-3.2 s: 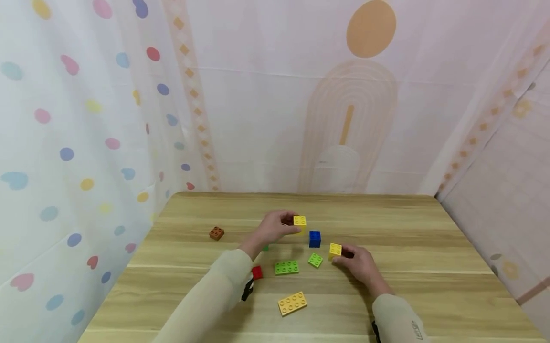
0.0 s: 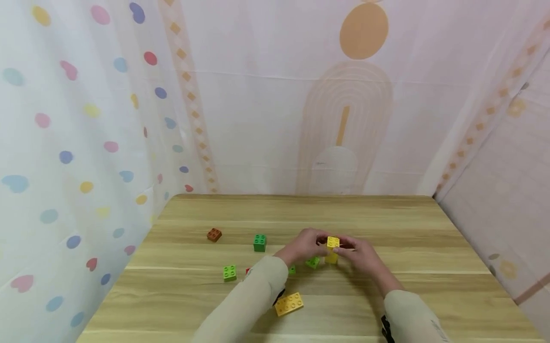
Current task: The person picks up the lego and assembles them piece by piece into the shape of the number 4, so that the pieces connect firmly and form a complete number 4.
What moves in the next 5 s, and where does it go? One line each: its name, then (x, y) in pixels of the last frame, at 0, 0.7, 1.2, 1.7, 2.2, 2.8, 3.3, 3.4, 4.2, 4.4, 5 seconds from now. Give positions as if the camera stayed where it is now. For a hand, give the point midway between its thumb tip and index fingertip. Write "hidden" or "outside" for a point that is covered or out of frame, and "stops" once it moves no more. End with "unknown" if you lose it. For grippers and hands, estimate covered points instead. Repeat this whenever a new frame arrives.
lime green 2x4 plate: (291, 270) (291, 270) (291, 270) (291, 270) (283, 270) (283, 268) (281, 254) (282, 252) (306, 241) (311, 239) (324, 238)
left hand: (318, 245) (273, 245) (269, 262) (268, 265) (268, 269) (268, 267) (266, 254) (268, 251) (290, 239) (294, 237) (307, 237)

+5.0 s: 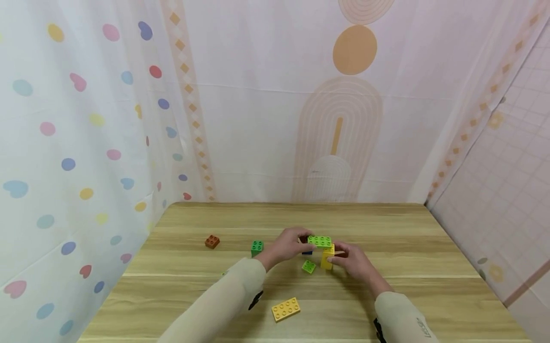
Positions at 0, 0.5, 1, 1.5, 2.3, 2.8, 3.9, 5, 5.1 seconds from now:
left hand: (303, 242) (307, 245) (307, 245) (307, 246) (309, 245) (308, 245) (275, 268) (275, 305) (275, 307)

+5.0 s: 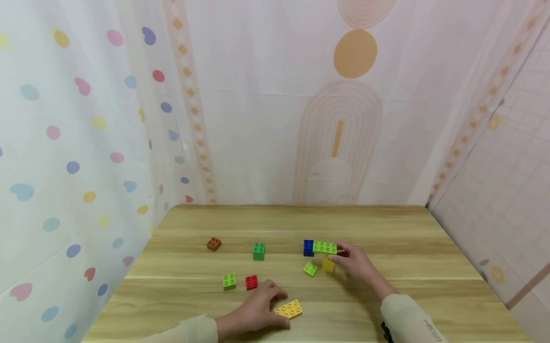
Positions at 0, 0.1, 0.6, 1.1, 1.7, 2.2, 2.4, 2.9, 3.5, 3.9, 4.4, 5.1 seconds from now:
yellow 2x4 plate: (289, 311) (288, 310) (288, 308) (287, 289) (289, 268) (296, 257) (297, 251) (302, 243) (312, 241) stops
left hand: (278, 308) (278, 309) (276, 310) (275, 290) (278, 268) (284, 257) (285, 253) (290, 243) (299, 240) (300, 241) stops

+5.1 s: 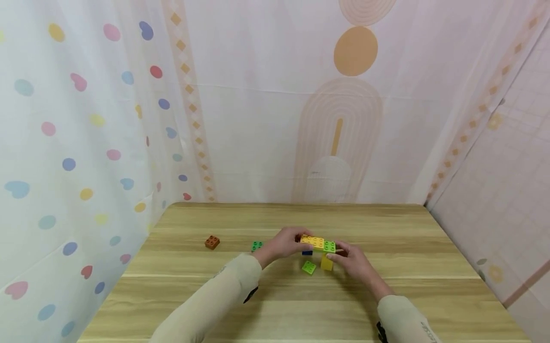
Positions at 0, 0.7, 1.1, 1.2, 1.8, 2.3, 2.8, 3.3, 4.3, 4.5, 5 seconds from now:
red 2x2 plate: (251, 281) (251, 281) (251, 281) (251, 281) (251, 281) (251, 281) (251, 281) (251, 281) (249, 279) (252, 271) (262, 262)
left hand: (302, 241) (301, 242) (301, 242) (302, 242) (300, 234) (288, 232) (260, 225) (245, 247) (240, 281) (244, 274) (254, 263)

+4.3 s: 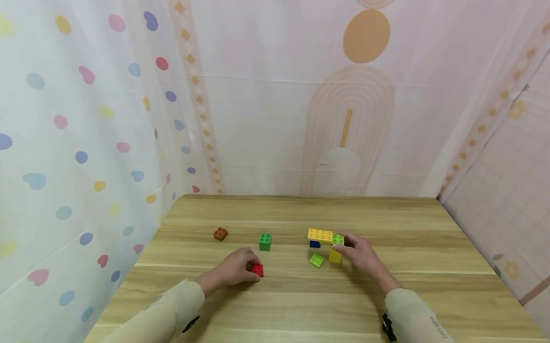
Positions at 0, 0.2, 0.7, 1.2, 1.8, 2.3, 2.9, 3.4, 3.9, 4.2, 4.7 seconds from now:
red 2x2 plate: (257, 271) (260, 263) (270, 254) (275, 253) (282, 237) (297, 236) (307, 241) (312, 243) stops
left hand: (248, 272) (252, 265) (262, 255) (266, 251) (273, 233) (286, 233) (296, 238) (299, 238) (302, 236) (303, 231) (304, 230)

